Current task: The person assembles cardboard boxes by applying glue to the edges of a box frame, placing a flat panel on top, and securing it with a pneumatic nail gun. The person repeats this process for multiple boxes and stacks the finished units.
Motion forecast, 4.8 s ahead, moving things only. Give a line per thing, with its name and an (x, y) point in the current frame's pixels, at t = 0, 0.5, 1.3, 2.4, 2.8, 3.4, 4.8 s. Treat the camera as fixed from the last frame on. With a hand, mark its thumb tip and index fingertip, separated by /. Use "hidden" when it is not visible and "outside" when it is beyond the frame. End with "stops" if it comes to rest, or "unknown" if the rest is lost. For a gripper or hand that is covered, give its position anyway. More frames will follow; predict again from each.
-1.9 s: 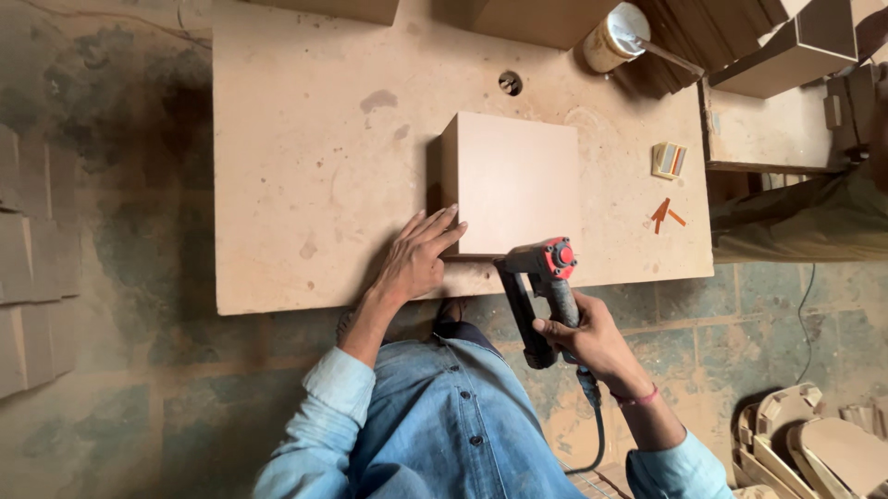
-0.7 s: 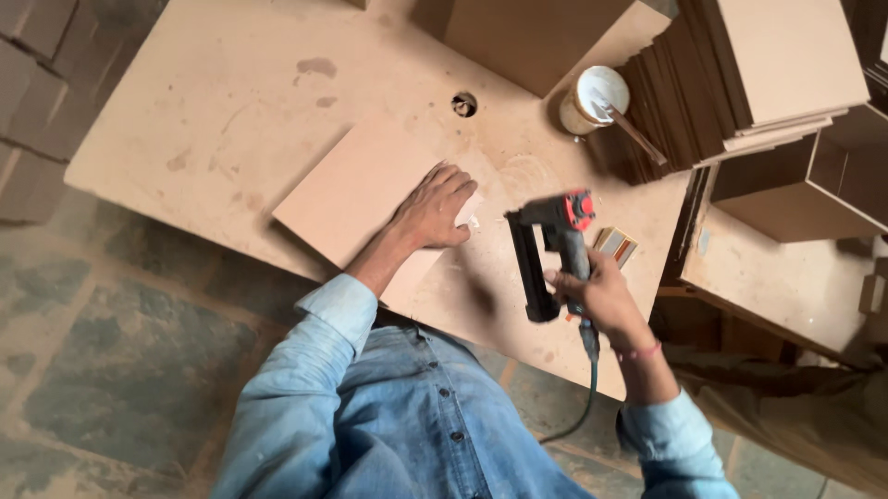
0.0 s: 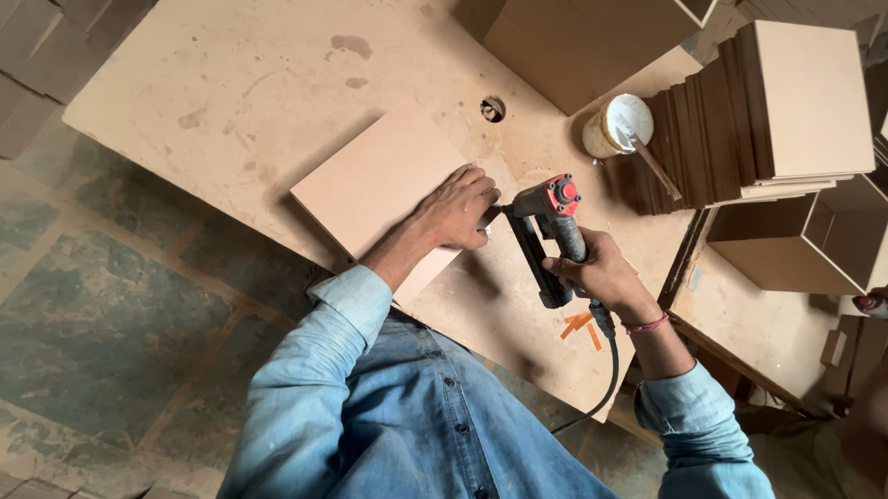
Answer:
shallow square fiberboard box: (391, 202) (396, 204) (401, 209) (382, 184) (420, 182) stops
pneumatic nail gun: (551, 231) (531, 250) (484, 288) (557, 319) (566, 290) (560, 247) (476, 291)
left hand: (481, 235)/(495, 197) (447, 262)/(448, 212) (416, 295)/(391, 258) (413, 147)/(383, 86) (480, 252)/(491, 195) (478, 238)/(497, 209) (413, 279)/(413, 244)
right hand: (546, 264)/(546, 242) (533, 285)/(531, 261) (495, 329)/(481, 295) (540, 342)/(552, 343) (550, 318)/(556, 297) (551, 278)/(554, 259) (478, 330)/(479, 314)

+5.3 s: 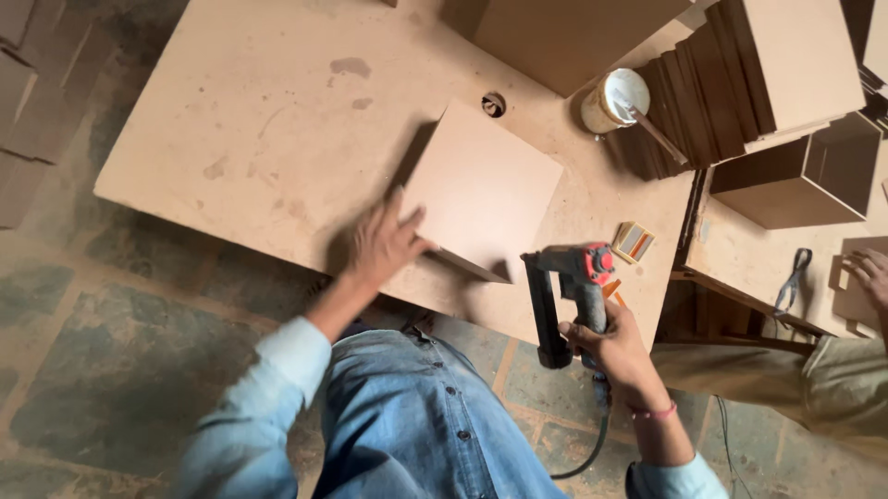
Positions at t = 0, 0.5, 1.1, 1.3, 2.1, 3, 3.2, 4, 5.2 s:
shallow square fiberboard box: (480, 193) (490, 207) (492, 210) (493, 211) (495, 215) (485, 209) (480, 208) (429, 220) (421, 217)
pneumatic nail gun: (573, 295) (571, 332) (537, 323) (526, 321) (476, 313) (573, 286) (567, 280) stops
glue spreader knife: (653, 132) (653, 132) (653, 132) (653, 132) (653, 132) (653, 132) (653, 132) (653, 132) (630, 157)
left hand: (436, 245)/(428, 199) (436, 273)/(431, 245) (425, 268)/(428, 247) (424, 269)/(430, 250) (394, 268)/(438, 258) (445, 203)/(432, 172) (441, 198)/(427, 177) (366, 217)/(353, 188) (345, 207)/(347, 174)
right hand: (561, 324)/(567, 314) (553, 356)/(562, 350) (520, 352)/(534, 355) (509, 351)/(520, 348) (456, 345)/(465, 327) (572, 291)/(571, 286) (569, 248)/(585, 238) (503, 282)/(492, 251) (624, 163)/(613, 165)

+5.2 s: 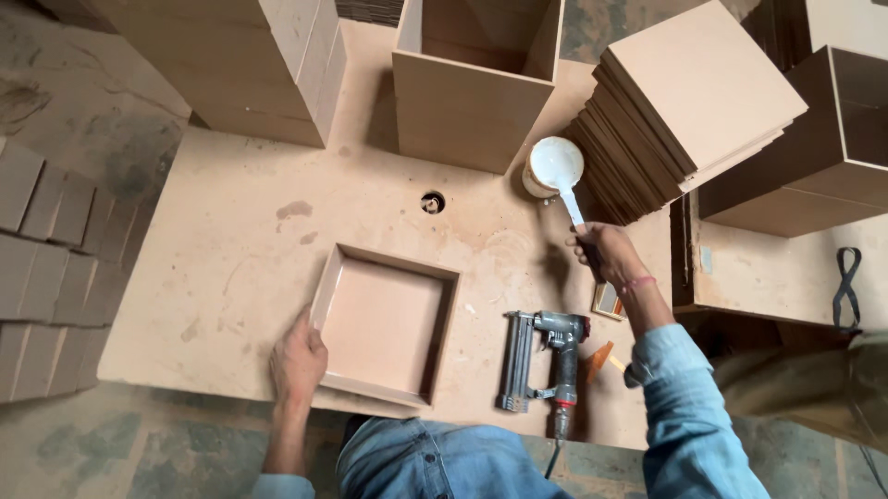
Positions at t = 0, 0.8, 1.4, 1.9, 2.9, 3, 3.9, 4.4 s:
shallow square fiberboard box: (384, 324) (379, 318) (387, 315) (397, 319) (376, 336) (371, 332) (373, 338) (398, 323)
glue spreader knife: (576, 216) (477, 323) (464, 406) (403, 437) (439, 436) (441, 425) (514, 429) (446, 419)
left hand: (315, 331)/(311, 300) (308, 320)/(299, 292) (316, 323)/(308, 300) (274, 339)/(277, 325) (402, 408)/(400, 404) (399, 403)/(393, 396) (304, 357)/(321, 326) (359, 389)/(362, 371)
right hand: (577, 220)/(567, 224) (515, 324)/(482, 306) (508, 420)/(473, 390) (413, 462)/(422, 442) (435, 457)/(451, 439) (439, 440)/(456, 425) (510, 448)/(526, 435) (439, 435)/(454, 417)

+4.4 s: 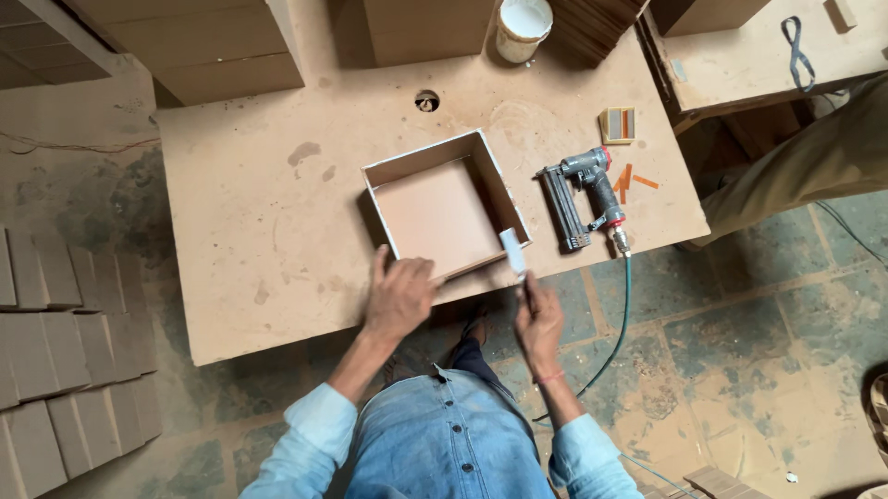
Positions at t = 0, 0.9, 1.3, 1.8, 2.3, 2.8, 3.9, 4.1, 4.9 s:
glue spreader knife: (520, 270) (603, 166) (559, 18) (567, 15) stops
flat square fiberboard panel: outside outside outside outside outside (451, 205) (441, 205) stops
left hand: (434, 280)/(429, 264) (360, 287)/(350, 275) (365, 277)/(354, 257) (365, 269)/(353, 254) (386, 242)/(358, 219) (441, 293)/(384, 247) (425, 281)/(388, 244) (423, 285)/(389, 253) (413, 292)/(388, 270)
right hand: (517, 291)/(525, 268) (607, 189)/(617, 165) (553, 20)/(548, 17) outside (677, 33)/(680, 25) (517, 202)/(517, 190) (501, 208)/(505, 184) (523, 242)/(521, 222) (525, 248)/(520, 236)

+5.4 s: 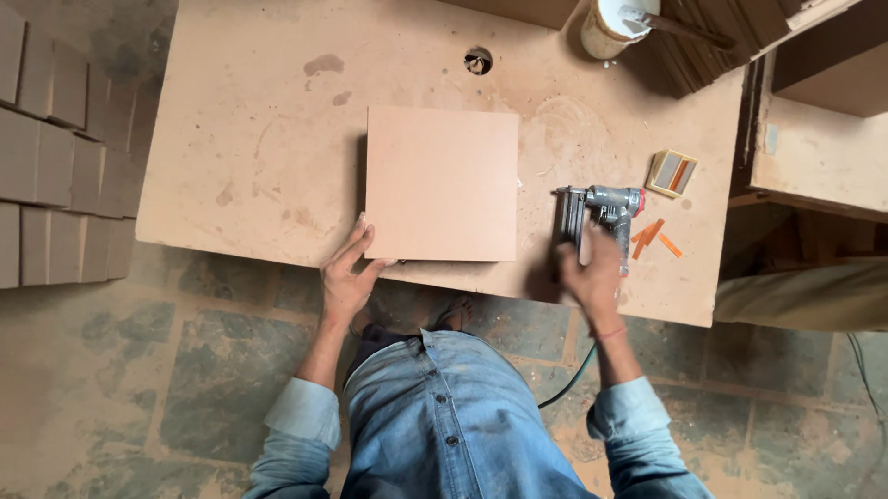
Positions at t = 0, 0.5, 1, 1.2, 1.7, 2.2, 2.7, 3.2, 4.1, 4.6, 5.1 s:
shallow square fiberboard box: (440, 189) (446, 189) (447, 190) (451, 191) (453, 188) (453, 186) (449, 185) (446, 183) (441, 186) (417, 224) (419, 223)
pneumatic nail gun: (597, 225) (605, 243) (566, 299) (561, 300) (548, 301) (507, 298) (444, 291) (438, 292) (620, 299) (624, 242) (587, 218)
flat square fiberboard panel: (441, 183) (448, 186) (450, 186) (452, 185) (454, 185) (452, 183) (446, 182) (440, 181) (441, 180) (417, 222) (418, 221)
left hand: (386, 260)/(370, 227) (395, 258)/(382, 225) (403, 261)/(389, 229) (405, 262)/(391, 229) (408, 261)/(394, 228) (400, 255)/(397, 228) (385, 248)/(391, 234) (372, 261)/(388, 238) (529, 170)/(501, 109) (505, 236)/(505, 193) (508, 230)/(508, 199)
right hand: (560, 239)/(583, 216) (590, 254)/(599, 246) (551, 323)/(558, 314) (543, 323)/(556, 324) (527, 325)/(543, 331) (489, 324)/(508, 330) (425, 320)/(444, 317) (416, 321)/(434, 316) (601, 323)/(609, 314) (613, 269)/(620, 261) (588, 251)/(589, 236)

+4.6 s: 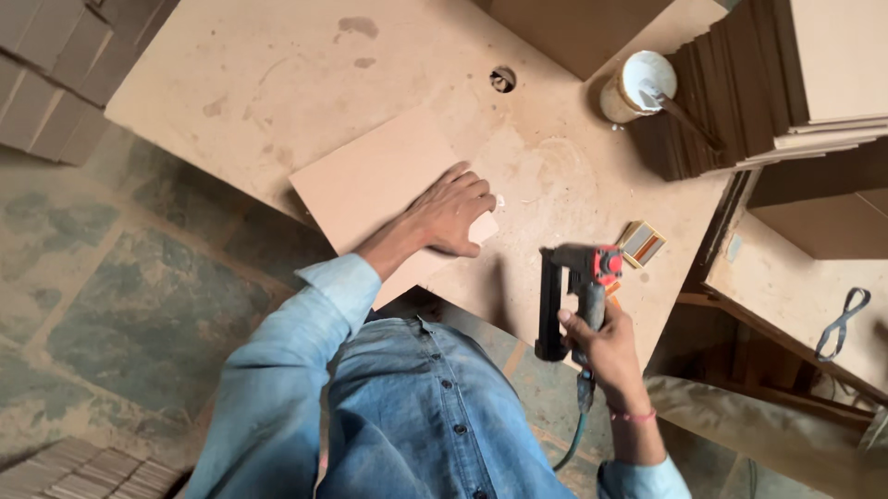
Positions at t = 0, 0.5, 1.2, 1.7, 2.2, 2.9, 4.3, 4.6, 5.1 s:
shallow square fiberboard box: (394, 211) (395, 210) (393, 207) (397, 206) (395, 207) (396, 204) (466, 186) stops
pneumatic nail gun: (579, 292) (551, 256) (534, 263) (516, 267) (468, 291) (479, 295) (607, 255) (591, 262) (574, 269)
flat square fiberboard panel: (394, 207) (396, 206) (395, 202) (400, 201) (398, 201) (400, 198) (469, 182) stops
left hand: (472, 250)/(487, 210) (476, 245)/(487, 216) (480, 248)/(474, 177) (431, 271)/(419, 243) (397, 297)/(374, 268) (394, 299)/(377, 271) (506, 254)/(520, 208) (498, 257)/(504, 218) (469, 270)/(470, 241)
right hand: (560, 314)/(569, 310) (542, 286)/(548, 273) (530, 296)/(533, 282) (515, 302)/(517, 284) (474, 328)/(468, 301) (486, 331)/(482, 307) (594, 285)/(601, 271) (582, 292)/(588, 279) (566, 300)/(572, 286)

